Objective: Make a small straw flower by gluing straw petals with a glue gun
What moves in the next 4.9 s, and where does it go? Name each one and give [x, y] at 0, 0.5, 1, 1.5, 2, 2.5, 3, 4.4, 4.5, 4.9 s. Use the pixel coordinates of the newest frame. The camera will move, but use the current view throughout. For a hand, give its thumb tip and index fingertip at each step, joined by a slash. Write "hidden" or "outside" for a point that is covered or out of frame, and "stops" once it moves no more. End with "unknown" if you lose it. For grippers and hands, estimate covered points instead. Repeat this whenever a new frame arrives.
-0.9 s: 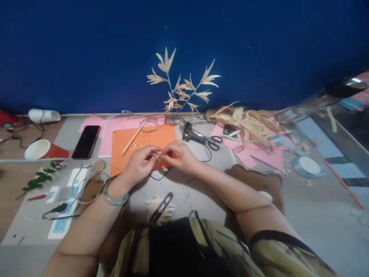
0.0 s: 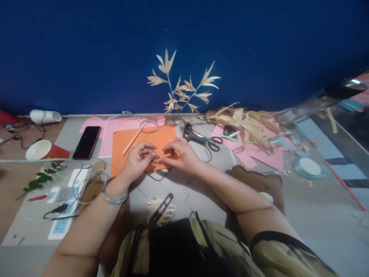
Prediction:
left hand: [158, 153]/[155, 149] [160, 153]/[158, 150] [164, 157]/[163, 157] [160, 158]/[159, 158] [162, 154]/[160, 158] [161, 151]/[161, 154] [162, 151]/[161, 157] [159, 156]/[155, 157] [159, 156]/[155, 158] [161, 154]/[153, 151]
right hand: [160, 158]/[165, 154] [165, 154]/[166, 155] [162, 157]/[165, 160] [162, 157]/[164, 160] [163, 153]/[164, 156] [160, 158]/[158, 158] [160, 154]/[161, 155] [161, 155]/[162, 156] stops

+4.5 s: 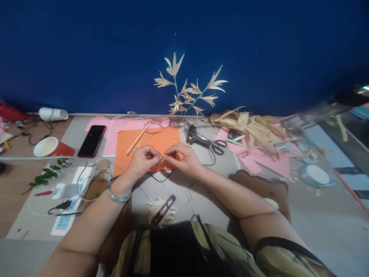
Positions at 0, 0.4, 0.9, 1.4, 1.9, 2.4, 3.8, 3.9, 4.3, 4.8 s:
left hand: [164, 157]/[160, 159] [165, 156]/[157, 152] [164, 181]/[162, 181] [159, 182]/[159, 183] [159, 181]/[159, 180] [159, 180]/[159, 180] [159, 177]/[157, 177] stops
right hand: [165, 156]/[166, 157] [165, 156]/[166, 159] [167, 152]/[168, 154] [152, 147]/[152, 149] [149, 141]/[148, 143] [150, 146]/[150, 148] [151, 151]/[151, 153] [152, 151]/[151, 153] [153, 148]/[154, 151] [154, 146]/[154, 147]

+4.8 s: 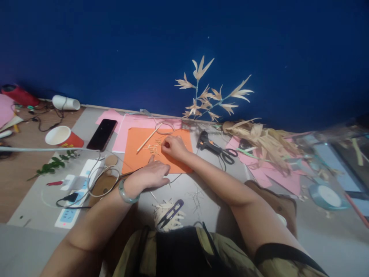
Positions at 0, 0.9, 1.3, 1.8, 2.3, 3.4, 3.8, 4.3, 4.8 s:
thin straw petal: hidden hidden hidden hidden [153, 152] [191, 136] [198, 126] [202, 129] [206, 136]
right hand: [165, 147]/[165, 148] [158, 145]/[156, 148] [158, 144]/[155, 146] [159, 145]/[150, 148] [160, 148]/[154, 152] [194, 136]/[191, 136] [198, 125]/[199, 126] [205, 127]/[204, 129] [209, 136]/[207, 136]

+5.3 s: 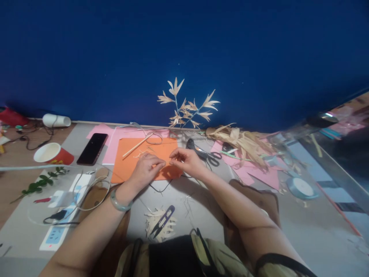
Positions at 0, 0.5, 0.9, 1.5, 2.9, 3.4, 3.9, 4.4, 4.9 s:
small partly made straw flower: [165, 165] [163, 166] [162, 163] [163, 163] [163, 165] [163, 168] [160, 163] [158, 161] [162, 163]
left hand: [165, 163]/[165, 167] [166, 164]/[162, 165] [163, 157]/[162, 164] [164, 161]/[161, 161] [164, 162]/[162, 164] [165, 163]/[162, 166] [160, 161]/[158, 165] [157, 157]/[158, 160] [164, 159]/[164, 166]
right hand: [170, 161]/[170, 159] [171, 156]/[171, 159] [173, 154]/[174, 157] [165, 164]/[167, 165] [165, 163]/[166, 168] [165, 164]/[165, 169] [165, 167]/[168, 167] [170, 160]/[172, 162] [171, 157]/[174, 159]

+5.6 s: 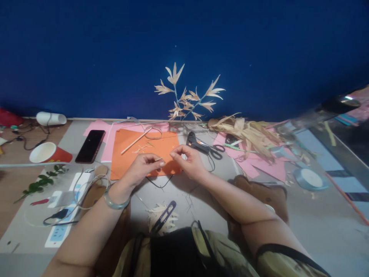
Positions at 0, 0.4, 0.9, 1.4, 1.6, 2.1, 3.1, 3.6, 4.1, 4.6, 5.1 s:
right hand: [172, 153]/[174, 156] [171, 154]/[173, 159] [169, 159]/[170, 163] [166, 168]/[163, 167] [166, 165]/[164, 165] [165, 162]/[167, 165] [165, 162]/[165, 163] [167, 161]/[169, 164] [168, 162]/[169, 165] [168, 164]/[169, 167] [167, 165]/[169, 167]

